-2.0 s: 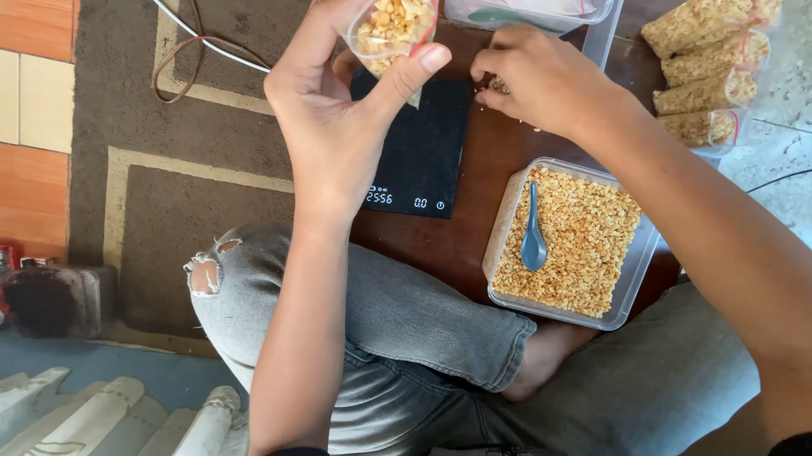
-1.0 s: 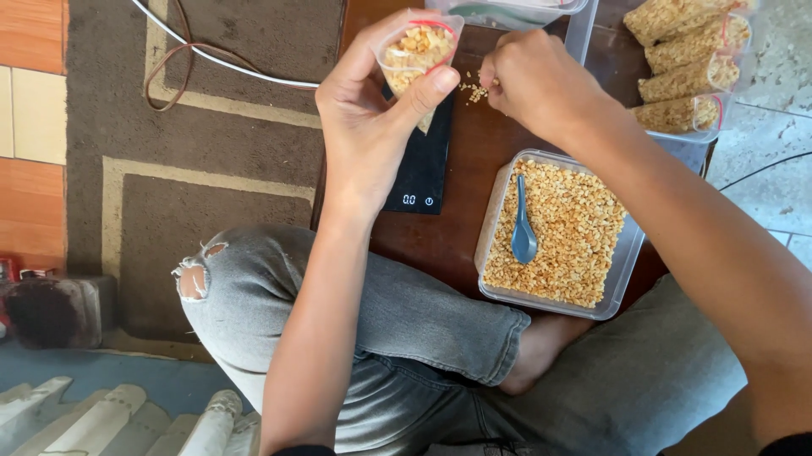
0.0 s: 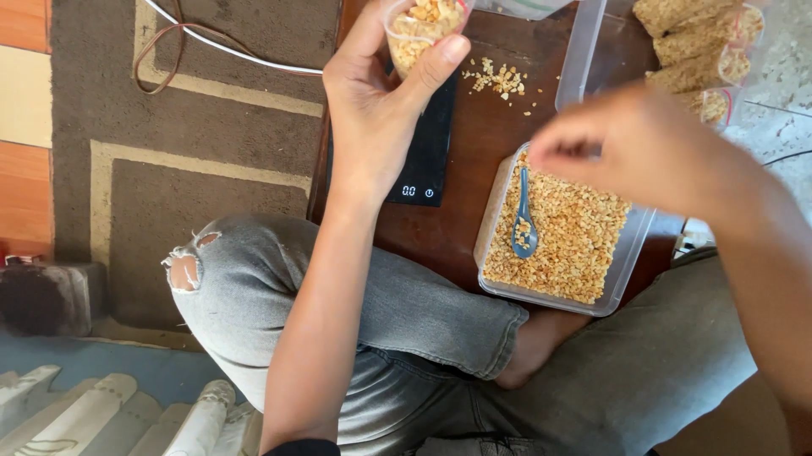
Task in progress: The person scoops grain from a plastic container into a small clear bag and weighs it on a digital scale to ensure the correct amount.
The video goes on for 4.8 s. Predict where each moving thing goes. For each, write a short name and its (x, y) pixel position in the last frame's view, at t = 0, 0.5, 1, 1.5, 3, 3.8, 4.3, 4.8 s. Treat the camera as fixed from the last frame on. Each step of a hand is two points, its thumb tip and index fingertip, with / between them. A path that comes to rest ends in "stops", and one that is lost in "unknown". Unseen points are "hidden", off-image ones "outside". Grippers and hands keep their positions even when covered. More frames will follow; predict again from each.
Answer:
loose grain bits: (499, 80) (473, 64) (491, 84) (476, 88) (485, 86) stops
left hand: (460, 44)/outside (462, 47)/outside (464, 46)/outside (464, 46)/(447, 11) (469, 54)/(450, 14) (474, 54)/(455, 13) stops
right hand: (539, 170)/(527, 166) (464, 74)/(457, 40) (503, 43)/(481, 54) (483, 66)/(469, 58) (541, 85)/(519, 86) (545, 86)/(517, 66) (543, 71)/(528, 68) (489, 66)/(466, 55)

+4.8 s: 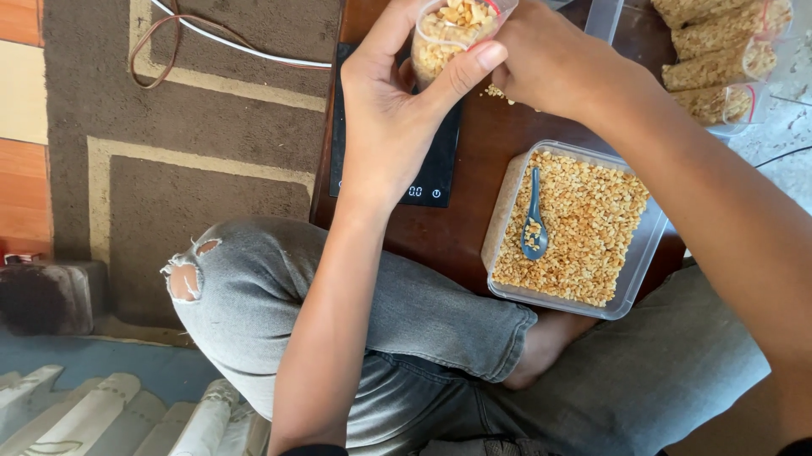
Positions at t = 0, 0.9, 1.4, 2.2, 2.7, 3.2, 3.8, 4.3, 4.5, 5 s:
right hand: (501, 63)/(477, 51) (474, 110)/(487, 52) (520, 99)/(511, 105) (515, 99)/(514, 95) (577, 209)/(582, 221) (546, 117)/(542, 125) (503, 74)/(498, 63) (521, 80)/(525, 80) (537, 98)/(538, 104) (544, 100)/(519, 79)

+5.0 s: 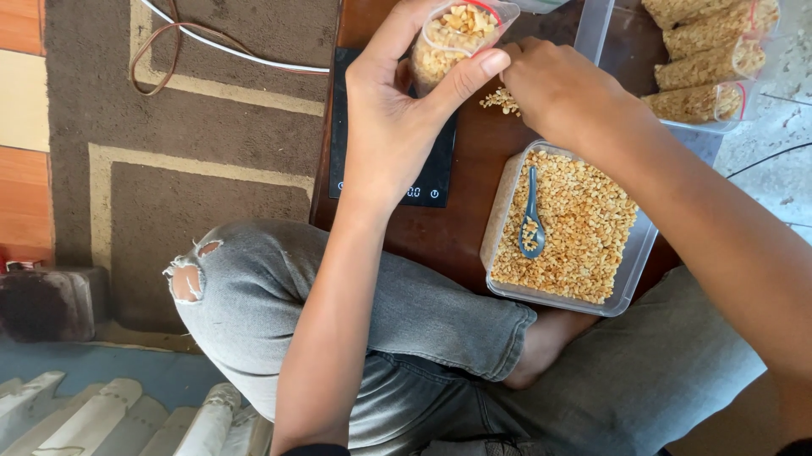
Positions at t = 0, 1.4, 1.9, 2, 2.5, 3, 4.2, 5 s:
right hand: (538, 99)/(514, 80) (525, 73)/(539, 65) (507, 87)/(506, 71) (508, 84)/(501, 67) (493, 69)/(494, 50) (503, 75)/(514, 81) (509, 125)/(486, 98) (505, 107)/(519, 109)

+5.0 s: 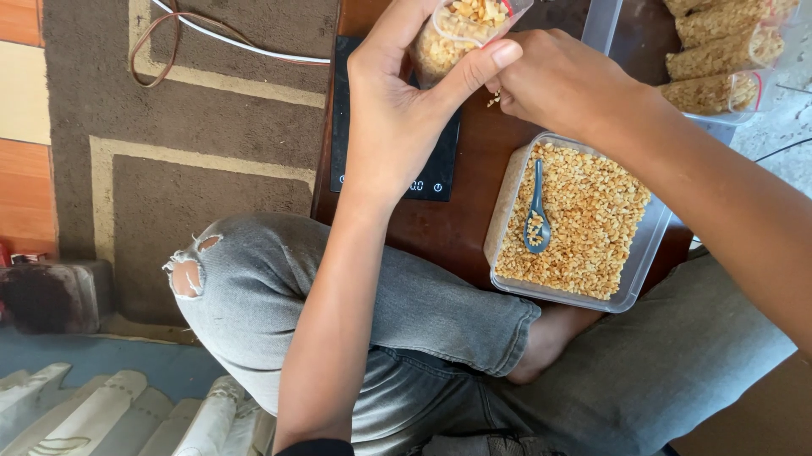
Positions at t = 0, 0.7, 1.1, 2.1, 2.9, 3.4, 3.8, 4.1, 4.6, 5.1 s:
right hand: (511, 99)/(525, 100) (585, 211)/(579, 210) (599, 220)/(582, 209) (517, 93)/(493, 35) (536, 87)/(518, 88) (513, 81)/(514, 80) (514, 82)/(518, 90) (527, 74)/(522, 74) (534, 72)/(524, 74) (537, 90)/(541, 98)

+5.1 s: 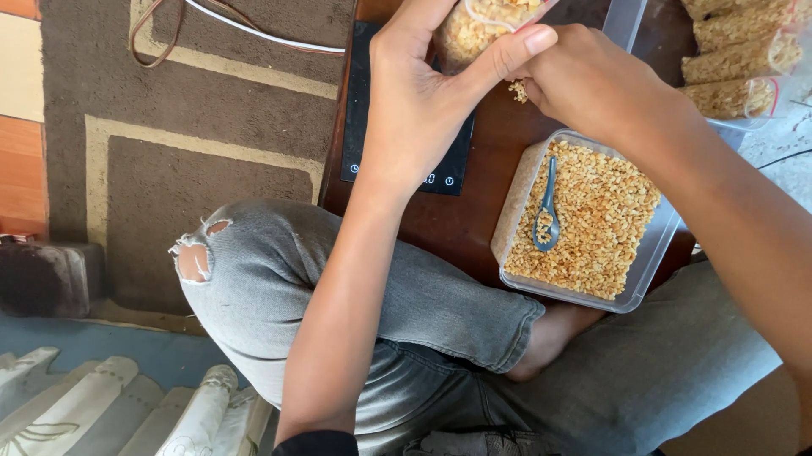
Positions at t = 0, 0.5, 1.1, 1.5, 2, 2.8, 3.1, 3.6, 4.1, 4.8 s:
left hand: (538, 34)/(511, 10) (538, 33)/(510, 11) (536, 37)/(509, 10) (536, 38)/(510, 10) (533, 40)/(505, 18) (540, 34)/(512, 2) (541, 37)/outside (546, 37)/(520, 14) (548, 36)/outside (548, 37)/outside
right hand: (553, 86)/(557, 94) (555, 68)/(539, 68) (546, 68)/(545, 67) (537, 80)/(535, 88) (525, 115)/(508, 91) (530, 98)/(526, 94) (531, 91)/(529, 91) (591, 192)/(583, 195) (612, 195)/(586, 172) (532, 83)/(531, 70)

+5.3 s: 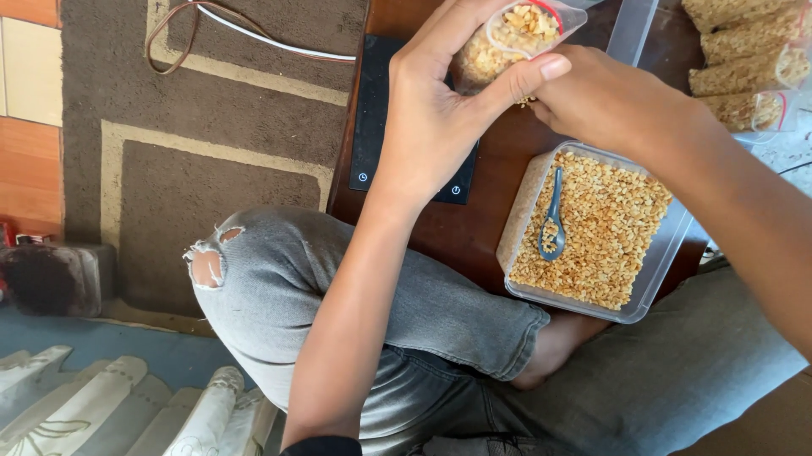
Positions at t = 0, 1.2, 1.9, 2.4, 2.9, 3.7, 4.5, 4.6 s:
right hand: (541, 106)/(552, 106) (538, 105)/(534, 107) (535, 96)/(549, 97) (598, 183)/(592, 182) (552, 84)/(563, 91) (510, 67)/(507, 51) (501, 54)/(510, 52) (503, 58)/(511, 57)

